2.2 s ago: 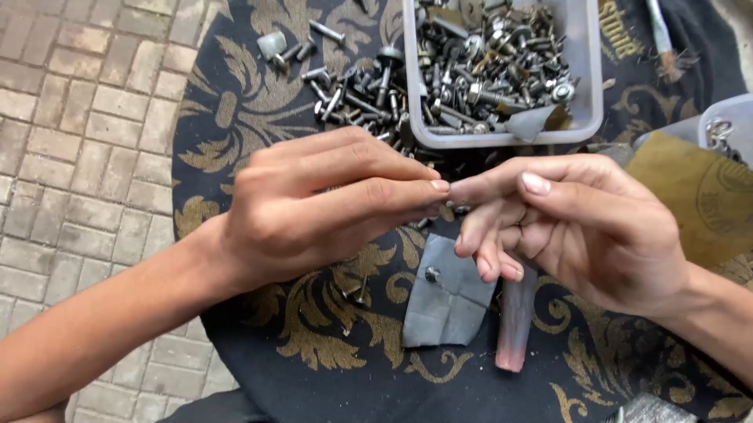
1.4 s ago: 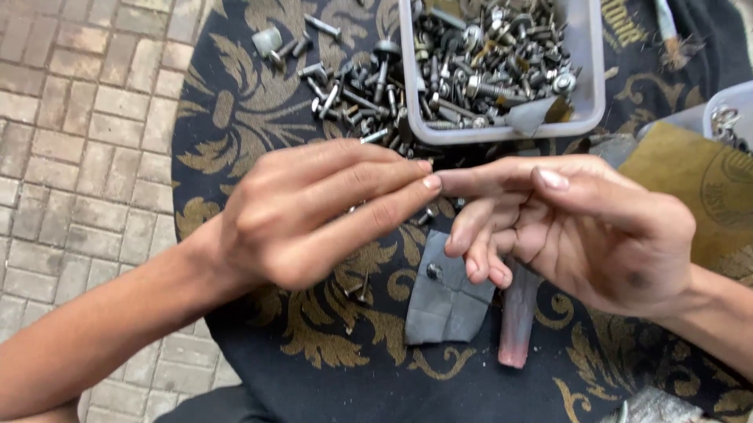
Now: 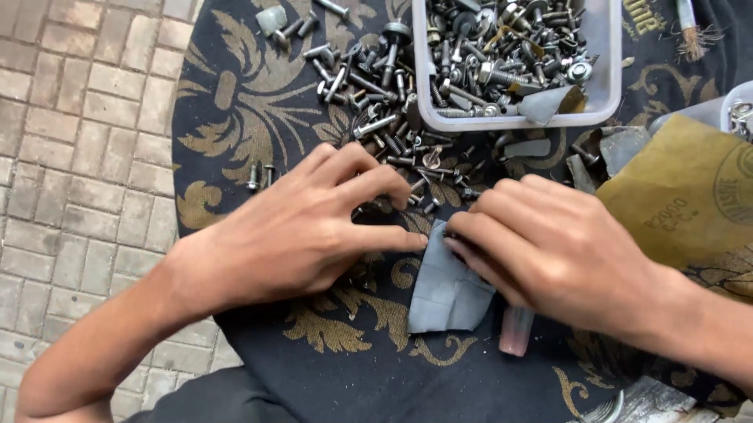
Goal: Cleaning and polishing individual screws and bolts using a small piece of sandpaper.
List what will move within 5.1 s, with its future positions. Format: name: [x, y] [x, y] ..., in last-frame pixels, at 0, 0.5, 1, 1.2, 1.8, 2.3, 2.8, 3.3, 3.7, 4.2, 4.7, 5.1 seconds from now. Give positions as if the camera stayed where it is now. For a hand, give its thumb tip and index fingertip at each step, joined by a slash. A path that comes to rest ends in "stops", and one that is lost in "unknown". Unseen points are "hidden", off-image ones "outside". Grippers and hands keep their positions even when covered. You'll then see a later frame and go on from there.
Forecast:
small round-headed screw: [448, 235] hidden hidden hidden hidden hidden hidden hidden hidden [465, 231] [497, 200] [503, 197]
left hand: [372, 240]/[424, 236] [372, 245]/[430, 235] [370, 245]/[431, 239] [375, 244]/[416, 237] [366, 224]/[385, 234] [362, 234]/[381, 238] [367, 233]/[384, 235] [368, 235]/[382, 236] [372, 237]/[386, 235] [374, 237]/[388, 232] [375, 233]/[392, 233] [377, 231]/[393, 231]
right hand: [451, 243]/[459, 224] [450, 252]/[462, 240] [442, 276]/[441, 259] [450, 247]/[448, 249] [444, 243]/[452, 230] [466, 234]/[454, 252] [453, 249]/[436, 258] [460, 247]/[453, 283] [463, 237]/[477, 223] [467, 236]/[476, 235] [486, 214]/[507, 199] [497, 213]/[518, 192]

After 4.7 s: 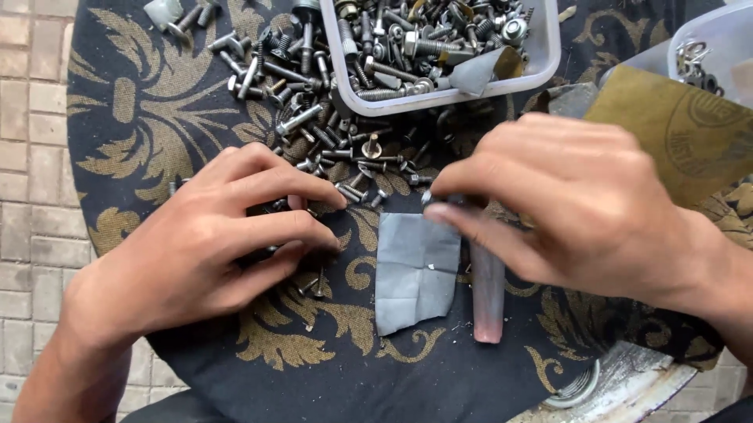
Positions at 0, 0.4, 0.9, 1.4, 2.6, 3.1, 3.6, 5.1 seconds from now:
left hand: [313, 246]/[332, 243] [315, 244]/[334, 240] [295, 236]/[389, 242] [299, 241]/[380, 247] [317, 264]/[376, 263] [313, 271]/[374, 265] [342, 200]/[351, 224] [378, 222]/[355, 173]
right hand: [423, 213]/[445, 193] [437, 209]/[458, 183] [455, 247]/[463, 240] [391, 247]/[401, 230] [391, 266]/[406, 245] [398, 252]/[401, 237] [404, 250]/[427, 239] [408, 249]/[418, 248]

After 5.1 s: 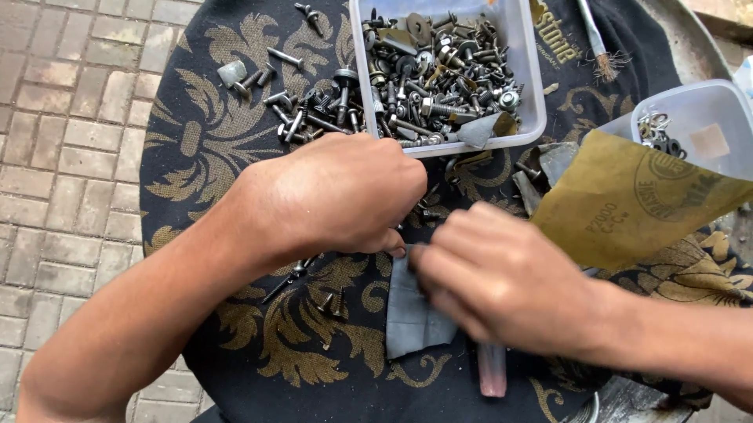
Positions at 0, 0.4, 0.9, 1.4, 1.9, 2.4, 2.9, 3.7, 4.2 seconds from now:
small round-headed screw: hidden [411, 280] [417, 270] [425, 268] [423, 274] [430, 268] [424, 271] [415, 275] [419, 270]
left hand: [396, 251]/[378, 208] [394, 256]/[372, 221] [398, 252]/[381, 218] [392, 248]/[386, 220] [395, 251]/[385, 229] [395, 233]/[390, 221] [407, 217]/[408, 226] [390, 230]/[358, 234] [396, 254]/[361, 220]
right hand: [425, 272]/[433, 272] [420, 282]/[428, 280] [421, 275]/[431, 264] [429, 274]/[431, 259] [428, 278]/[442, 271] [431, 282]/[448, 266] [431, 283]/[433, 265] [425, 285]/[437, 275] [423, 279]/[437, 266]

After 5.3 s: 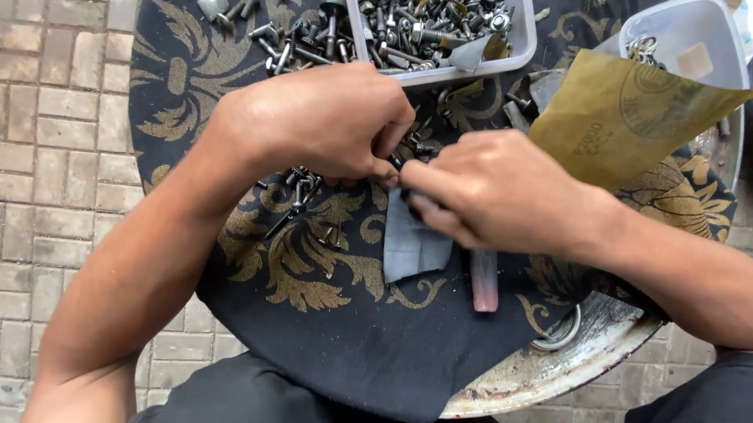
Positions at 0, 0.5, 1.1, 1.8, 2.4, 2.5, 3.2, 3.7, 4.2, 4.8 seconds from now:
small round-headed screw: [407, 196] [405, 189] [388, 229] [409, 184] [495, 71] [492, 47] [509, 118] outside [447, 69] [453, 84]
left hand: [383, 177]/[367, 161] [385, 179]/[365, 161] [376, 174]/[355, 161] [392, 189]/[365, 169] [470, 113]/[517, 58] [479, 97]/[513, 38] [461, 150]/[526, 108] [462, 31]/outside [465, 86]/[454, 75] [446, 99]/[452, 83]
right hand: [417, 195]/[431, 193] [416, 190]/[433, 184] [411, 204]/[408, 225] [418, 188]/[423, 176] [439, 184]/[455, 171] [430, 200]/[446, 198] [418, 208]/[434, 189] [419, 207]/[434, 195] [417, 210]/[439, 198] [443, 172]/[448, 139]

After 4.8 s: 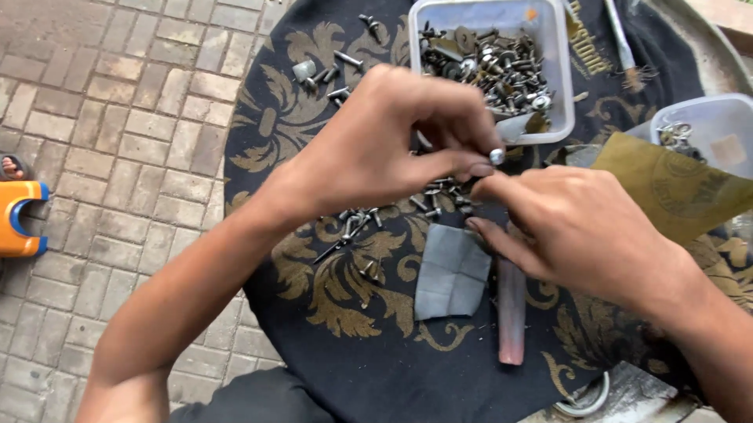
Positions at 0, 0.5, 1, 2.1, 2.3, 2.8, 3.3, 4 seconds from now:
small round-headed screw: [497, 156] [436, 172] [451, 208] [448, 210] [447, 209] hidden hidden [457, 234]
small gray sandpaper piece: [452, 273] [457, 258] [468, 194] [493, 188] [495, 186] [494, 193] [495, 184] [515, 166]
left hand: [489, 167]/[496, 156] [434, 189]/[427, 169] [450, 219]/[447, 205] [443, 224]/[443, 211] [441, 226]/[443, 213] [440, 227]/[443, 220] [442, 230]/[442, 223] [451, 241]/[448, 234]
right hand: [479, 225]/[486, 196] [465, 241]/[468, 229] [494, 213]/[481, 213] [446, 244]/[438, 240] [440, 244]/[443, 244] [451, 252]/[439, 249] [455, 244]/[456, 220] [485, 214]/[482, 200]

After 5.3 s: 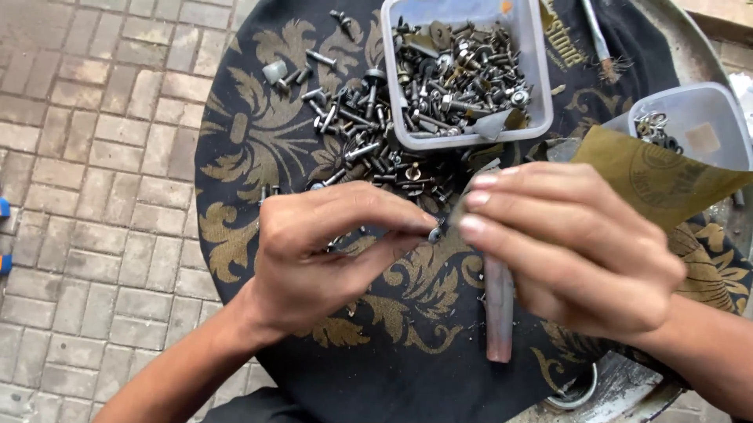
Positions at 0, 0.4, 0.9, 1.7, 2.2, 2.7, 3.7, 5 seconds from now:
small gray sandpaper piece: [473, 188] [489, 187] [496, 182] [494, 189] [490, 189] [472, 179] [483, 175] [468, 164]
left hand: [431, 235]/[429, 225] [429, 237]/[432, 230] [432, 242]/[432, 232] [428, 239]/[434, 235] [426, 240]/[430, 237] [430, 237]/[431, 234] [422, 222]/[424, 224] [434, 237]/[432, 238]
right hand: [488, 246]/[466, 227] [452, 265]/[433, 255] [473, 265]/[445, 242] [449, 274]/[435, 257] [441, 277]/[432, 265] [511, 236]/[469, 196] [451, 233]/[433, 230] [466, 239]/[453, 206]

